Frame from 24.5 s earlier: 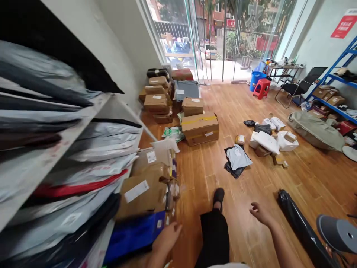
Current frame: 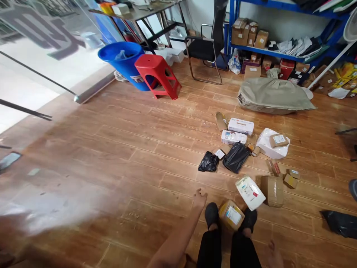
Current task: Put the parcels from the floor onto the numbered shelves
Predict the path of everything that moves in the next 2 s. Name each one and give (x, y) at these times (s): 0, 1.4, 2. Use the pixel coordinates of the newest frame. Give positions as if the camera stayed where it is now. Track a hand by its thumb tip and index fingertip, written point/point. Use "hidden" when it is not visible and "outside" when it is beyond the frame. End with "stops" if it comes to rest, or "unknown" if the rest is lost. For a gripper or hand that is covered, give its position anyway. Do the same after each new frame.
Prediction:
small black bag parcel with white label: (209, 162) hidden (210, 177)
small plain cardboard box: (226, 148) (225, 150) (215, 152)
right hand: (263, 241)/(266, 244) (224, 153)/(230, 148) (217, 157)/(221, 150)

